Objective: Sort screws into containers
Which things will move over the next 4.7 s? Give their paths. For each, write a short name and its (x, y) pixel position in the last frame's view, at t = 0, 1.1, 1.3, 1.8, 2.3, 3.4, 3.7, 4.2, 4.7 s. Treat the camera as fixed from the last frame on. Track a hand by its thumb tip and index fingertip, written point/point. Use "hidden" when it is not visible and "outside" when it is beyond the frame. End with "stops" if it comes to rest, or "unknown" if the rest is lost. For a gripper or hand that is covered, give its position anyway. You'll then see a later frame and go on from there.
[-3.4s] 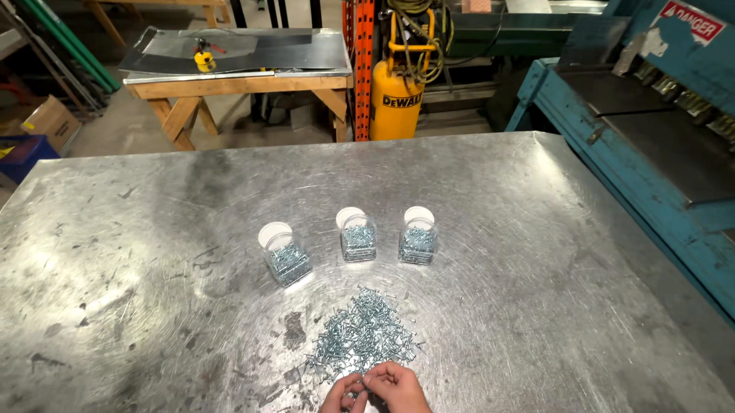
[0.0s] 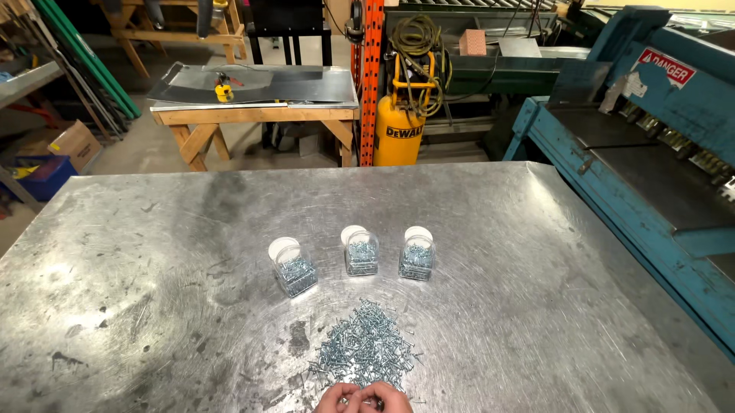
small silver screw: hidden (355, 363) (353, 357) (349, 385) (337, 373) (286, 257) hidden hidden hidden
left hand: (356, 396)/(360, 392) (298, 312)/(297, 305) (327, 341)/(328, 337) (348, 386)/(346, 381) (340, 375)/(341, 371) (289, 257)/(286, 257) (307, 343)/(308, 339) (372, 394)/(377, 396) outside/(348, 412)
right hand: (356, 400)/(357, 403) (354, 375)/(353, 361) (353, 369)/(354, 356) (351, 390)/(353, 388) (358, 383)/(358, 378) (382, 384)/(385, 383) (385, 383)/(384, 385) (381, 397)/(381, 399) (388, 410)/(393, 405)

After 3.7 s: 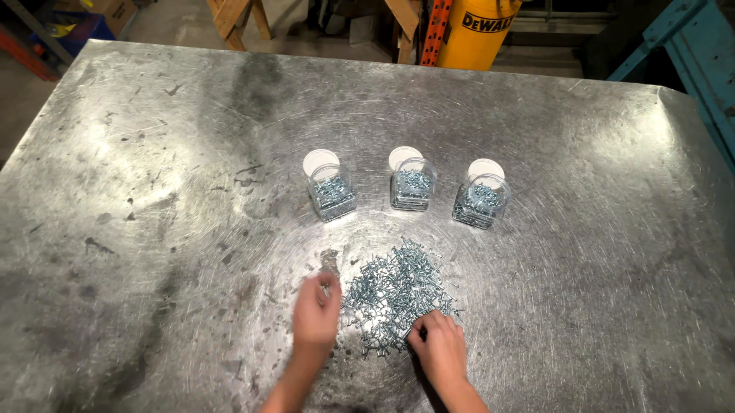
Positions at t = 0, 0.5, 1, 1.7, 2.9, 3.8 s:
small silver screw: hidden hidden hidden (422, 353) (412, 363) (498, 203)
small silver screw: hidden hidden hidden (390, 354) (405, 359) (389, 351)
left hand: (335, 286)/(337, 280) (402, 354)/(406, 355) (370, 358)/(371, 351) (384, 361)/(385, 356) (404, 363)/(409, 356) (390, 358)/(393, 354)
right hand: (414, 332)/(413, 333) (409, 351)/(409, 353) (413, 358)/(419, 353) (422, 358)/(425, 355) (415, 370)/(414, 371) (501, 206)/(499, 208)

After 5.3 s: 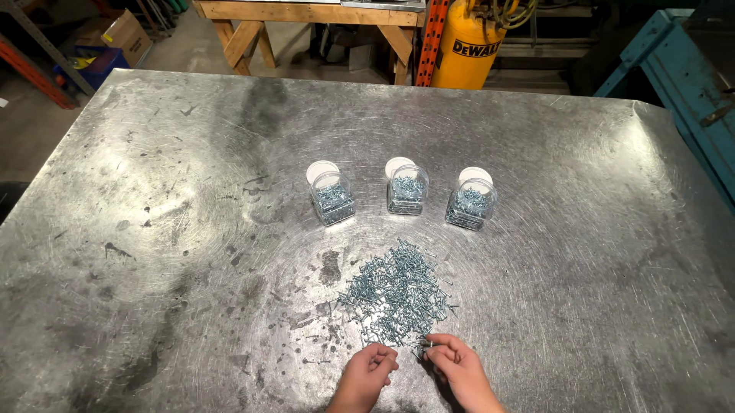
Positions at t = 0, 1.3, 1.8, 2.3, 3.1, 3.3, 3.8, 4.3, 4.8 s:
small silver screw: (394, 353) (403, 355) (406, 356) (397, 350) (378, 347) (386, 346) (392, 346) (398, 346) (401, 344)
small silver screw: (428, 346) (411, 356) (413, 363) (491, 232) hidden hidden hidden hidden hidden
left hand: (392, 361)/(396, 358) (403, 361)/(405, 354) (405, 362)/(408, 355) (397, 357)/(398, 349) (376, 351)/(378, 345) (387, 351)/(383, 347) (392, 344)/(390, 347) (398, 347)/(398, 345) (400, 347)/(400, 345)
right hand: (429, 353)/(425, 339) (413, 359)/(411, 359) (414, 367)/(413, 369) (493, 236)/(492, 242) (433, 327)/(429, 321) (417, 357)/(414, 350) (418, 366)/(411, 359) (405, 363)/(404, 349) (406, 355)/(408, 355)

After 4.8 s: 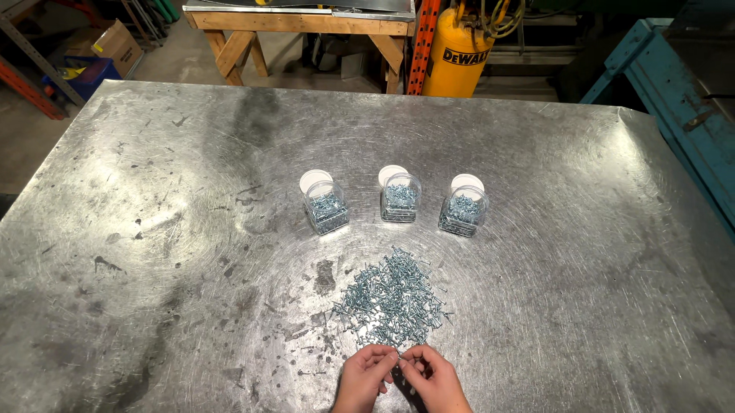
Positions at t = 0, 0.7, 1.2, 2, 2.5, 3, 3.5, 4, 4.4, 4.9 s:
small silver screw: (396, 353) (399, 354) (387, 352) (318, 218) (318, 198) hidden hidden hidden hidden hidden
left hand: (396, 357)/(396, 354) (398, 356)/(397, 359) (388, 354)/(391, 354) (317, 220)/(322, 223) (315, 199)/(315, 212) (384, 334)/(385, 334) (394, 355)/(393, 355) (393, 360)/(394, 347) (404, 362)/(398, 363) (398, 358)/(397, 357)
right hand: (402, 364)/(403, 364) (407, 356)/(405, 365) (413, 360)/(408, 360) (416, 371)/(421, 373) (417, 374)/(422, 373) (403, 358)/(413, 351) (394, 369)/(400, 357) (404, 359)/(402, 351) (403, 361)/(401, 362) (409, 355)/(404, 350)

